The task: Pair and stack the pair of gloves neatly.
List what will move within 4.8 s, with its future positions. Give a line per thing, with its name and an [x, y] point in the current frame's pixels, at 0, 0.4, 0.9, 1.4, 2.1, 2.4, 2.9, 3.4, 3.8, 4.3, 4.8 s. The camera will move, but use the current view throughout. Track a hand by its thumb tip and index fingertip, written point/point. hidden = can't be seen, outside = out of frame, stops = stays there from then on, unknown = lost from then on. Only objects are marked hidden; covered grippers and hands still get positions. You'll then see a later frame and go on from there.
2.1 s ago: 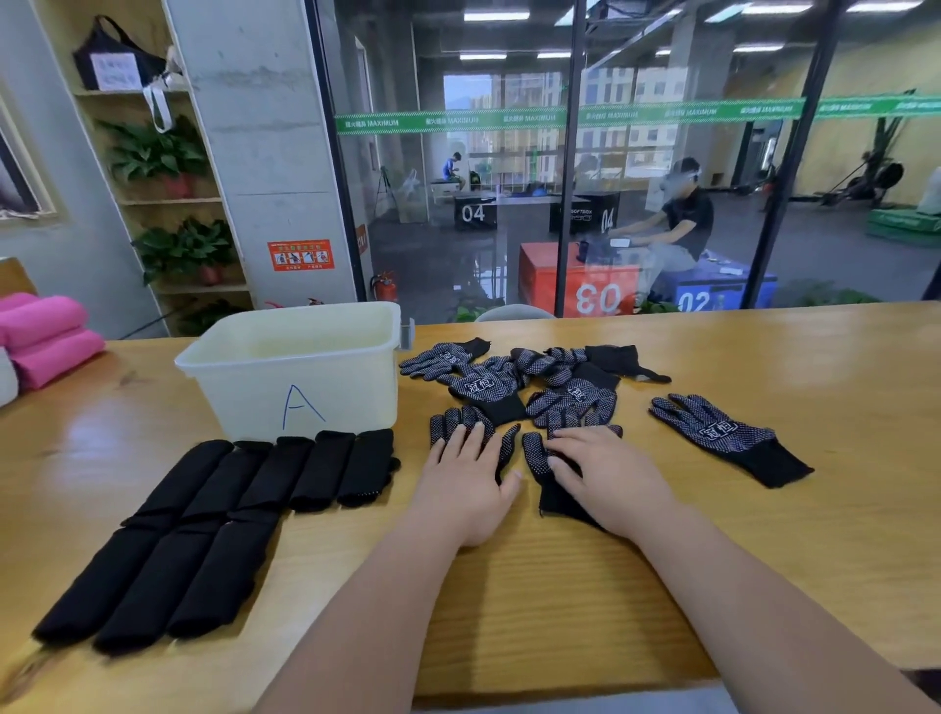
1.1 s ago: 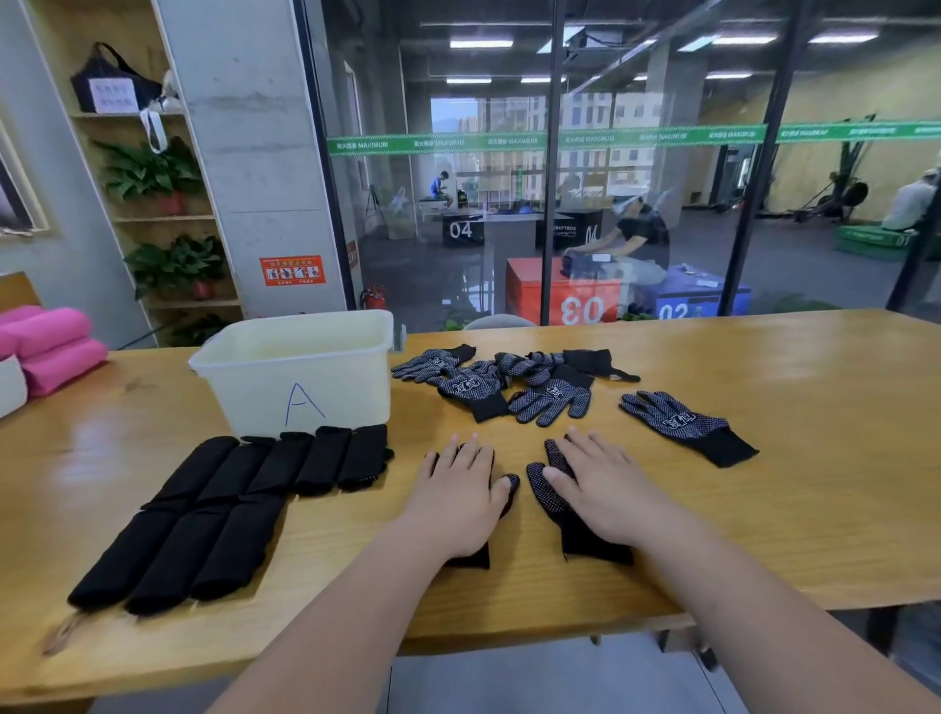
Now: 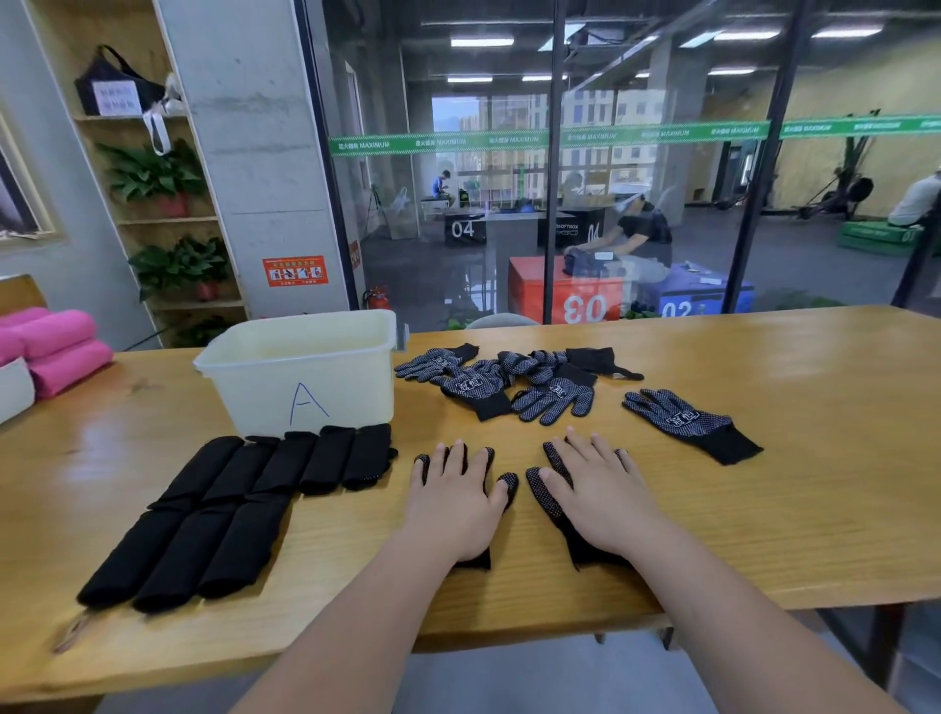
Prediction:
black dotted work glove: [482, 504] [481, 503] [451, 489] [466, 479] [532, 491] [544, 447] [603, 428] [550, 446] [553, 451] [555, 467] [555, 469]
black dotted work glove: [570, 506] [570, 488] [550, 469] stops
left hand: [503, 475]/[483, 442] [489, 463]/[477, 434] [451, 501]/[451, 492] [470, 469]/[470, 477] [507, 469]/[507, 459] [520, 483]/[512, 454] [545, 506]/[526, 462] [547, 509]/[518, 461] [544, 511]/[514, 450] [551, 519]/[511, 437] [552, 516]/[515, 449]
right hand: [542, 466]/[555, 432] [554, 476]/[556, 446] [562, 497]/[545, 488] [561, 492]/[546, 489] [560, 486]/[561, 483] [561, 426]/[565, 416] [603, 363]/[589, 345] [569, 457]/[558, 446] [576, 463]/[570, 453] [565, 514]/[556, 501] [567, 513]/[556, 504]

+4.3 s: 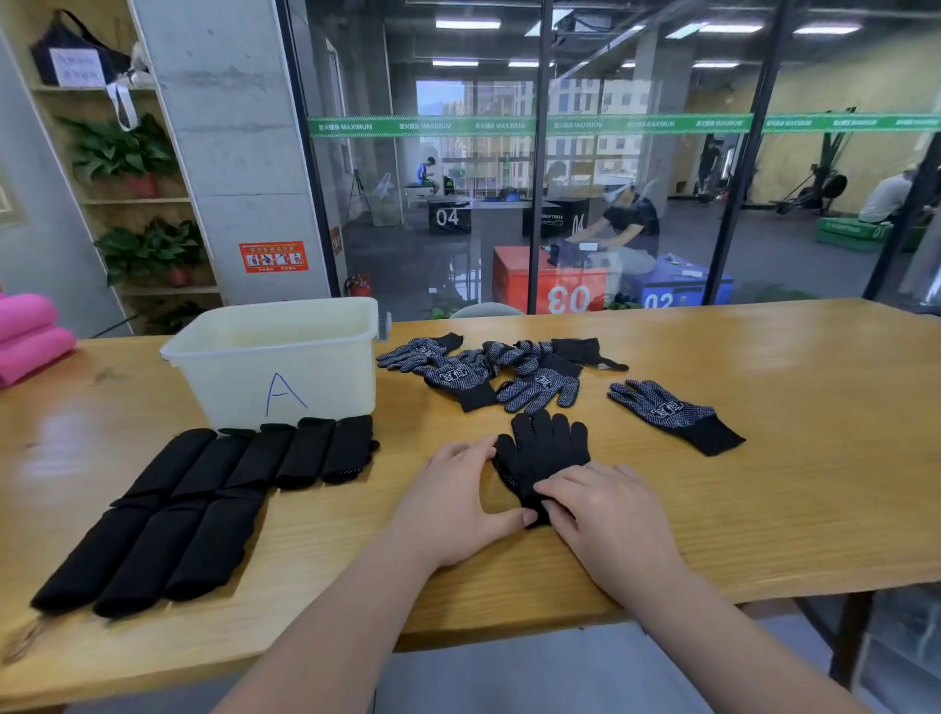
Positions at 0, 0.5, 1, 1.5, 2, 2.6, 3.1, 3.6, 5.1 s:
black dotted work glove: [541, 459] [541, 462] [542, 462] [527, 480] [529, 487] [532, 489] [532, 481] [532, 474] [530, 467]
black dotted work glove: [541, 471] [541, 471] [541, 471] [541, 471] [541, 471] [541, 471] [529, 476] [534, 468] [526, 455]
left hand: [537, 512]/[497, 429] [538, 509]/[501, 441] [527, 481]/[492, 443] [535, 500]/[490, 442] [491, 456]/[486, 436] [507, 477]/[488, 448] [525, 498]/[509, 454] [526, 516]/[517, 478] [508, 488]/[510, 483]
right hand: [551, 507]/[542, 494] [553, 506]/[542, 497] [551, 494]/[544, 502] [512, 437]/[519, 409] [493, 457]/[507, 421] [532, 464]/[541, 432] [546, 480]/[549, 448] [540, 507]/[544, 503] [548, 493]/[550, 485]

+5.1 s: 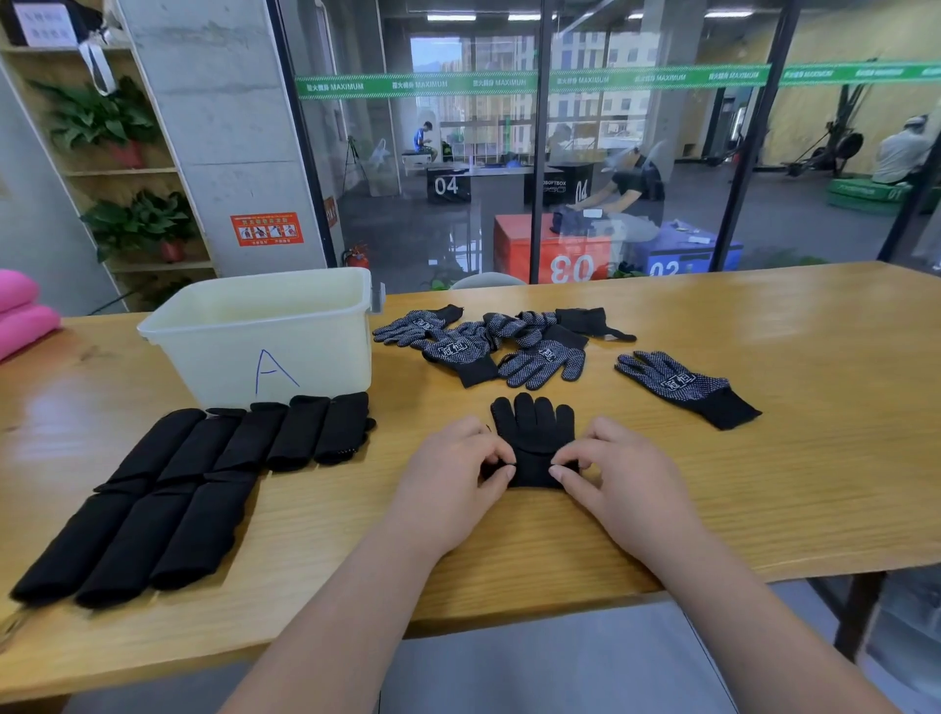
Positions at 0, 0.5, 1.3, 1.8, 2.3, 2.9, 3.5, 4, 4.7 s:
black dotted work glove: [534, 445] [530, 442] [531, 450] [531, 446] [531, 456] [537, 446] [527, 459] [519, 467] [479, 487]
black dotted work glove: [534, 448] [530, 445] [531, 452] [531, 447] [531, 456] [537, 446] [527, 460] [519, 467] [479, 487]
left hand: [511, 467]/[513, 462] [515, 467]/[512, 454] [502, 449]/[510, 438] [515, 466]/[510, 434] [505, 442]/[500, 415] [511, 450]/[512, 424] [487, 440]/[488, 411] [490, 443]/[490, 421] [422, 479]/[428, 443]
right hand: [553, 472]/[556, 464] [557, 479]/[554, 457] [566, 459]/[561, 440] [560, 472]/[550, 444] [570, 445]/[563, 427] [572, 450]/[563, 425] [550, 450]/[539, 424] [514, 466]/[509, 418] [495, 490]/[481, 449]

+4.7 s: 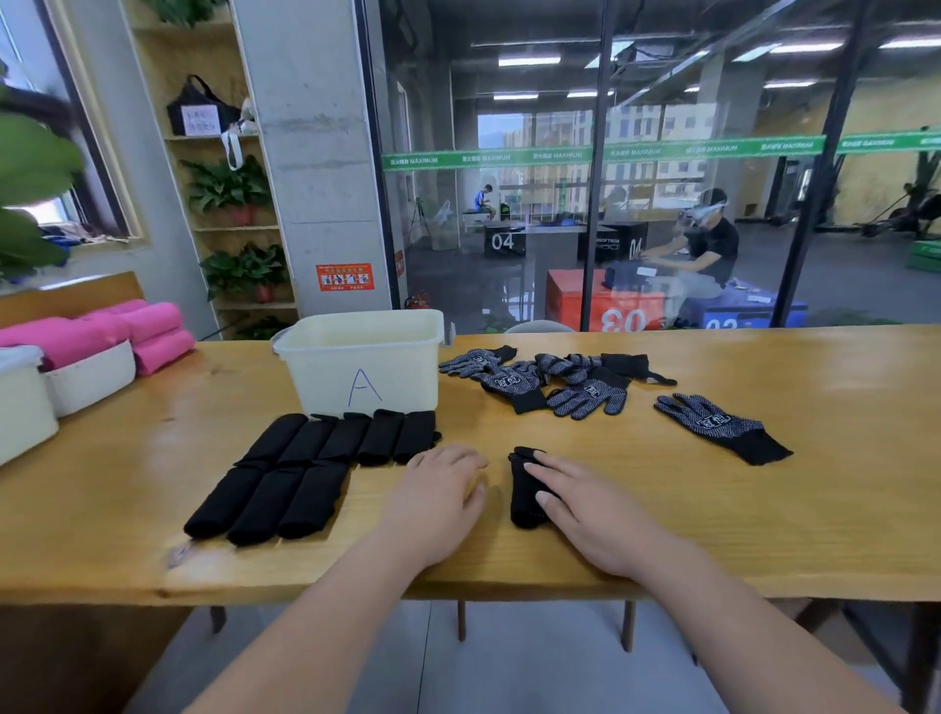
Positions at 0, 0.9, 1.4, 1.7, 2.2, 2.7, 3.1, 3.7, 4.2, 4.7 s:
black dotted work glove: [526, 489] [358, 505] [342, 503] [358, 495] stops
black dotted work glove: [526, 489] [358, 505] [342, 503] [358, 495] stops
black dotted work glove: [515, 386] [515, 386] [515, 386] [515, 386] [515, 386] [515, 386] [515, 386] [508, 400] stops
black dotted work glove: [590, 395] [590, 395] [590, 395] [590, 395] [590, 395] [590, 395] [590, 395] [588, 402] [574, 417] [594, 408]
left hand: [481, 476]/[486, 450] [321, 493]/[321, 459] [316, 495]/[318, 458] [355, 473]/[351, 439] [494, 451]/[488, 423] [555, 448]/[547, 425] [549, 426]/[539, 406] [550, 432]/[539, 417] [539, 429]/[528, 420] [537, 428]/[530, 426]
right hand: [540, 491]/[529, 459] [362, 513]/[363, 467] [347, 499]/[353, 457] [386, 478]/[388, 437] [513, 458]/[514, 425] [577, 449]/[585, 428] [571, 429]/[577, 406] [581, 425]/[569, 412] [589, 425]/[573, 417] [572, 420]/[565, 402]

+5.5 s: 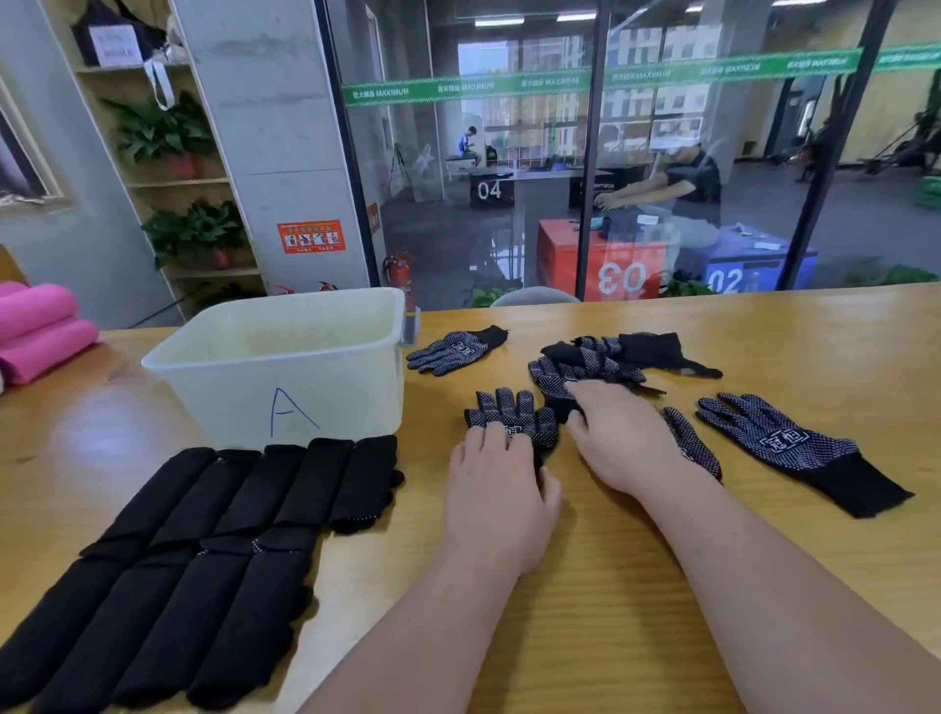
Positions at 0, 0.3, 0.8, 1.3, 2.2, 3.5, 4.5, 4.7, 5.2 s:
black dotted work glove: [509, 427] [516, 432] [534, 446] [537, 481] [527, 500] [507, 509] [493, 507] [494, 504] [490, 499]
black dotted work glove: [685, 445] [685, 445] [666, 455] [680, 478] [652, 515] [655, 583] outside stops
black dotted work glove: [562, 383] [589, 396] stops
left hand: [543, 466]/[525, 468] [540, 465]/[534, 467] [550, 465]/[543, 445] [565, 510]/[552, 469] [569, 504]/[523, 444] [552, 514]/[508, 453] [517, 528]/[524, 521] [522, 542]/[526, 539] [523, 544]/[511, 549]
right hand: [574, 411]/[573, 385] [574, 420]/[571, 396] [619, 475]/[621, 444] [624, 494]/[620, 461] [599, 478]/[594, 436] [568, 500]/[605, 448] [618, 561]/[603, 551] [611, 558]/[593, 530] [625, 557]/[600, 535]

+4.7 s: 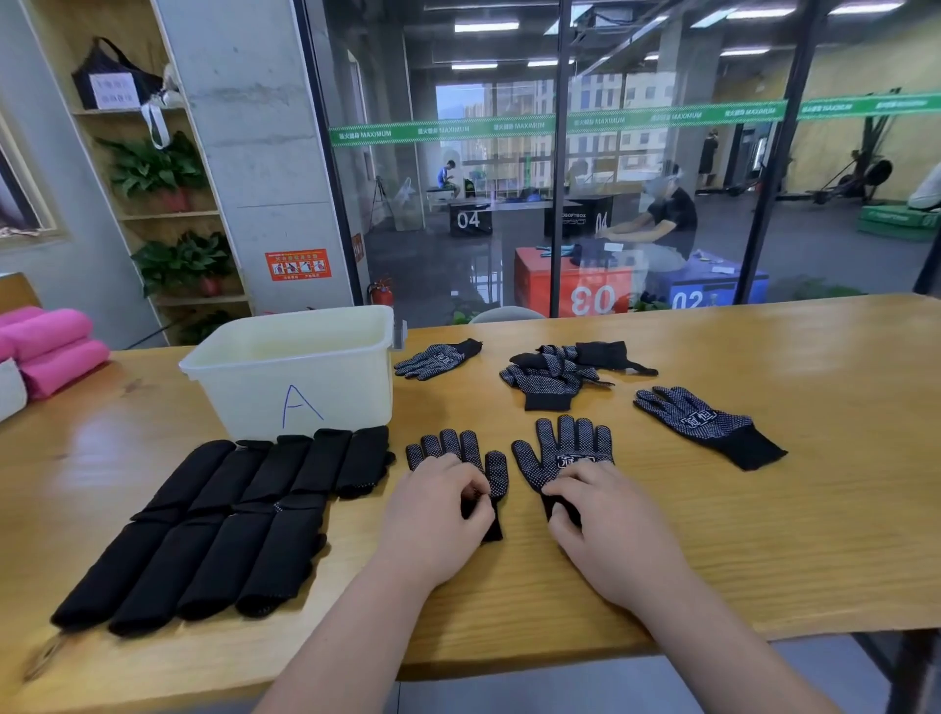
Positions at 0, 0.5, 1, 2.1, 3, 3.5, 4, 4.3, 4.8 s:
black dotted work glove: [468, 474] [464, 471] [472, 479] [552, 444] [525, 446] [523, 460] [529, 467] [530, 467] [524, 476]
left hand: [487, 493]/[491, 491] [488, 495]/[479, 499] [489, 482]/[486, 489] [509, 494]/[494, 458] [518, 504]/[496, 459] [521, 506]/[485, 448] [520, 506]/[485, 439] [504, 488]/[501, 452] [521, 505]/[488, 449]
right hand: [554, 500]/[542, 484] [566, 501]/[549, 489] [509, 507]/[513, 499] [567, 383]/[553, 366] [539, 481]/[521, 471] [553, 495]/[542, 485] [555, 514]/[546, 510] [545, 511]/[538, 509] [525, 460]/[536, 426]

